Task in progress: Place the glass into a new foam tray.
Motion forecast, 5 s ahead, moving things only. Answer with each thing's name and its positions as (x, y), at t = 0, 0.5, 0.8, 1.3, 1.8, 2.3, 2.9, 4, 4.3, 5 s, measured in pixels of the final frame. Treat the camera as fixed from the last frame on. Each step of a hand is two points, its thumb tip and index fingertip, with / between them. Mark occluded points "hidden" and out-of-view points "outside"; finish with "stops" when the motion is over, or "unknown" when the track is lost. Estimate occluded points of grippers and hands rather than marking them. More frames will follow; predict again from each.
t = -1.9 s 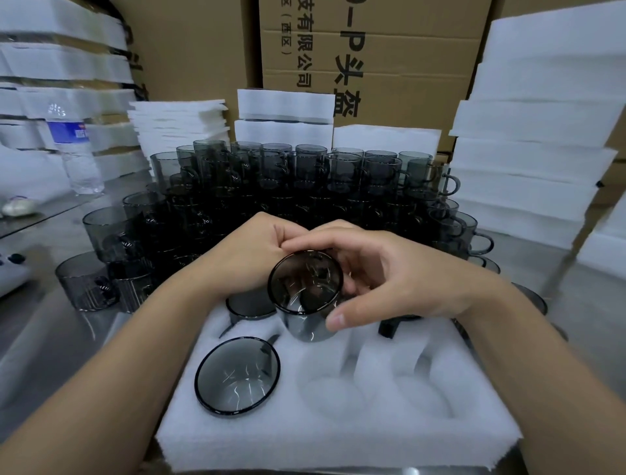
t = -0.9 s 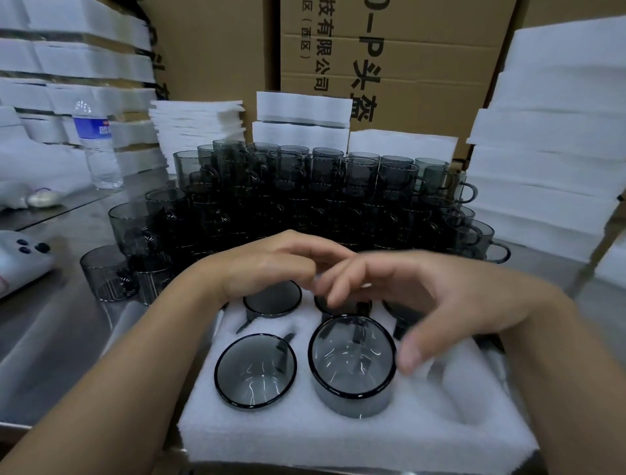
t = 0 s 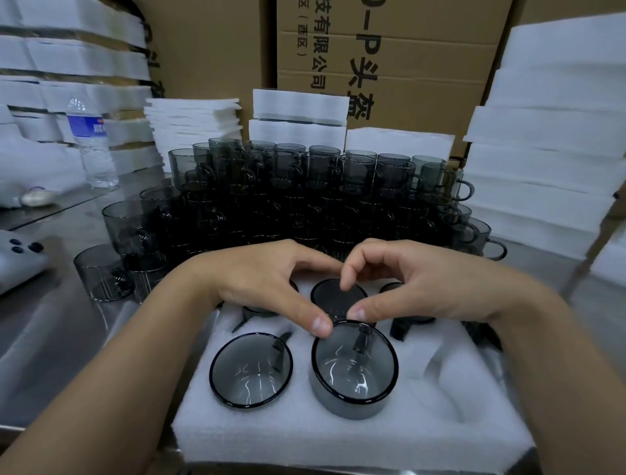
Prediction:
smoky glass mug: (354, 369) (349, 376) (337, 307) stops
smoky glass mug: hidden hidden hidden hidden hidden (303, 232) (322, 205) (281, 159) (319, 198) (336, 222)
white foam tray with glasses: (349, 375) (349, 375) (349, 375) (349, 375) (349, 375) (349, 375) (349, 375) (339, 318) (330, 309) (332, 310)
left hand: (335, 331)/(366, 285) (331, 348)/(371, 292) (339, 285)/(351, 246) (289, 251)/(286, 241) (291, 262)/(284, 263) (310, 233)/(306, 236) (312, 208)/(311, 212) (281, 166)/(279, 163) (318, 209)/(311, 206) (332, 247)/(341, 244)
right hand: (339, 329)/(335, 297) (356, 360)/(326, 309) (346, 334)/(333, 304) (350, 217)/(362, 253) (344, 222)/(359, 256) (346, 220)/(357, 252) (396, 235)/(409, 243) (369, 263)/(369, 255) (364, 257)/(364, 247) (356, 223)/(342, 198)

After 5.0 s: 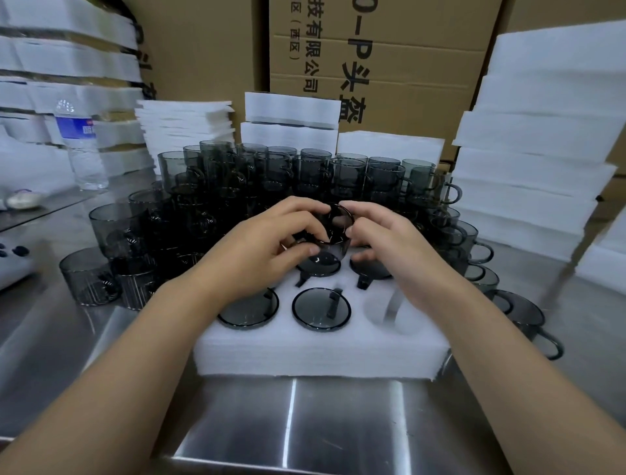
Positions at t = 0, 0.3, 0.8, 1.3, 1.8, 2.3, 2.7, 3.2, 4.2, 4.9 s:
smoky glass mug: (326, 225) (323, 223) (336, 221) (338, 237) (397, 274) (399, 292) (394, 295) (396, 297) (394, 307) (388, 319)
left hand: (321, 250)/(331, 247) (321, 243)/(323, 212) (311, 221)/(310, 196) (314, 215)/(330, 215) (324, 237)/(341, 226) (327, 247)/(340, 232) (327, 249)/(340, 235) (326, 234)/(341, 235) (332, 240)/(338, 254) (323, 239)/(312, 260)
right hand: (345, 225)/(331, 201) (345, 232)/(325, 205) (341, 249)/(338, 179) (317, 267)/(344, 175) (394, 296)/(374, 265) (401, 318)/(374, 262) (400, 338)/(374, 275) (407, 181)/(382, 236) (339, 258)/(323, 233) (328, 281)/(310, 257)

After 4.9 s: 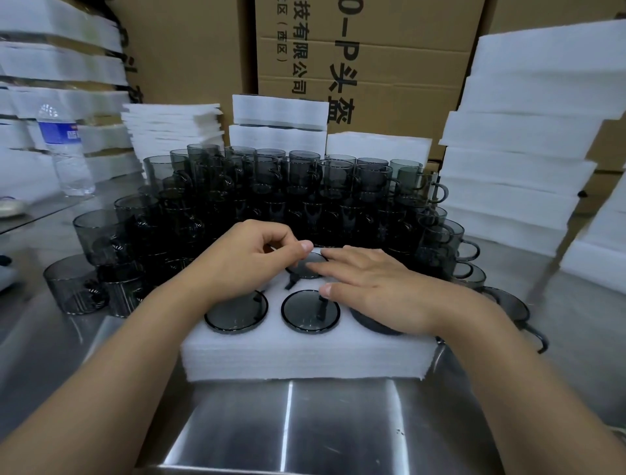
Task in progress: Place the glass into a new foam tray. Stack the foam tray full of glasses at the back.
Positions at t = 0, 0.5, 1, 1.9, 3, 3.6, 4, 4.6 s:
smoky glass mug: (310, 310) (310, 310) (310, 310) (314, 225) hidden hidden hidden hidden
smoky glass mug: (377, 319) hidden hidden (422, 214) hidden hidden hidden hidden
white foam tray with glasses: (309, 315) (309, 315) (309, 315) (313, 238) (280, 80) (274, 76) stops
white six-slot foam tray: (379, 147) (379, 147) (379, 147) (379, 147) (379, 147) (390, 105) (377, 27) (327, 299)
left hand: (311, 241)/(301, 263) (319, 251)/(299, 272) (307, 265)/(298, 280) (225, 312)/(237, 250) (227, 75)/(247, 59) (316, 101)/(334, 91) (334, 96)/(360, 53) (308, 418)/(308, 353)
right hand: (318, 283)/(300, 260) (314, 292)/(299, 255) (312, 291)/(302, 255) (434, 302)/(436, 251) (319, 83)/(315, 60) (399, 119)/(385, 106) (409, 95)/(389, 68) (376, 443)/(339, 400)

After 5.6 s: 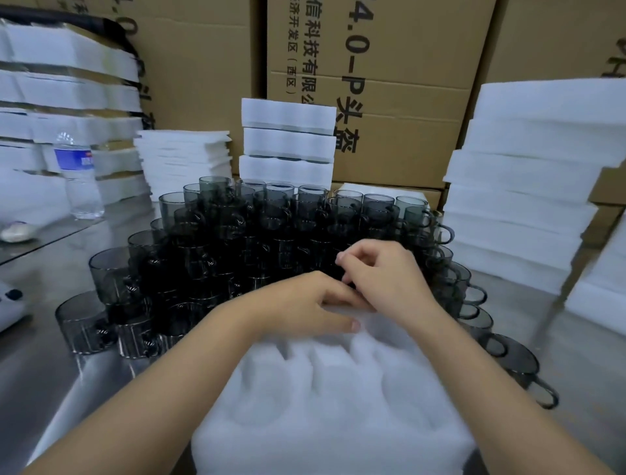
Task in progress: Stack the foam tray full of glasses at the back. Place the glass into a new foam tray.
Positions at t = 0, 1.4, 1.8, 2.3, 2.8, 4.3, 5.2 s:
smoky glass mug: hidden (414, 266) (353, 254) (326, 262) (321, 251) (268, 323) (273, 342)
left hand: (355, 325)/(380, 311) (352, 315)/(365, 300) (347, 286)/(355, 255) (326, 250)/(329, 245) (310, 225)/(319, 242) (292, 294)/(290, 302) (344, 324)/(343, 322)
right hand: (339, 255)/(335, 269) (432, 278)/(427, 248) (353, 255)/(348, 220) (337, 282)/(336, 222) (355, 277)/(345, 241) (328, 271)/(317, 298) (375, 235)/(356, 276)

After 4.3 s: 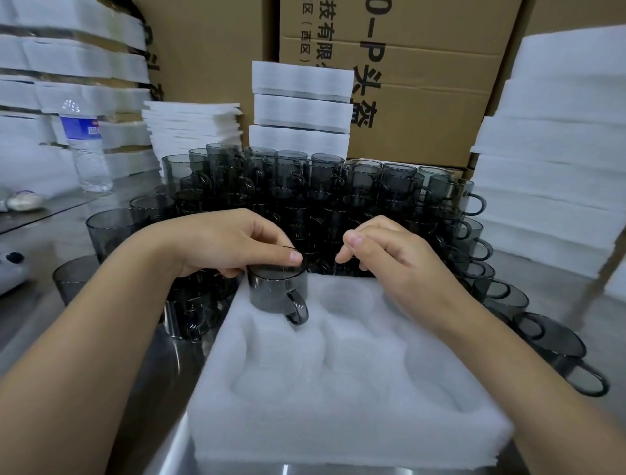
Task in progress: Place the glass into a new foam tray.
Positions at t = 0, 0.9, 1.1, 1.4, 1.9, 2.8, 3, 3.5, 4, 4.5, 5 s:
smoky glass mug: (278, 286) (283, 306) (283, 308) (295, 319) (298, 322) (283, 299) stops
smoky glass mug: hidden hidden hidden hidden hidden hidden hidden (227, 194) (327, 223) (355, 233) (351, 237)
left hand: (304, 258)/(302, 271) (363, 292)/(360, 293) (352, 289)/(354, 297) (345, 297)/(339, 298) (353, 288)/(346, 303) (318, 230)/(320, 221) (263, 193)/(249, 148) (246, 205)/(238, 162) (321, 230)/(326, 197) (357, 290)/(355, 181) (349, 275)/(356, 212)
right hand: (346, 232)/(332, 265) (399, 197)/(376, 242) (345, 243)/(348, 282) (337, 260)/(337, 294) (336, 268)/(341, 301) (328, 264)/(340, 299) (328, 266)/(340, 301) (329, 266)/(342, 300) (370, 203)/(354, 225) (367, 205)/(361, 225) (360, 212)/(353, 212)

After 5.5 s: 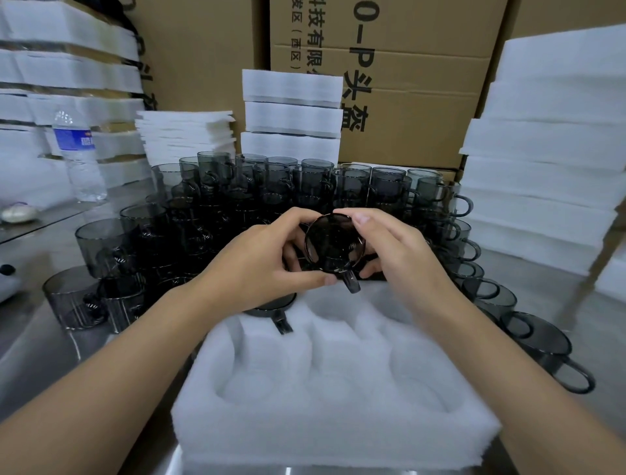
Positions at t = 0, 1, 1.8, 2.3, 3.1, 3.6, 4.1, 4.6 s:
smoky glass mug: (335, 245) (335, 274) (333, 289) (333, 291) (335, 295) stops
left hand: (337, 281)/(334, 223) (338, 294)/(327, 274) (335, 292)/(338, 289) (335, 280)/(342, 284) (341, 294)/(339, 296) (337, 310)/(339, 294) (336, 306)/(338, 291) (285, 215)/(270, 208)
right hand: (355, 214)/(329, 210) (346, 241)/(347, 262) (347, 237)/(347, 263) (338, 250)/(347, 255) (348, 259)/(344, 273) (345, 269)/(340, 285) (329, 271)/(342, 297) (328, 272)/(345, 297)

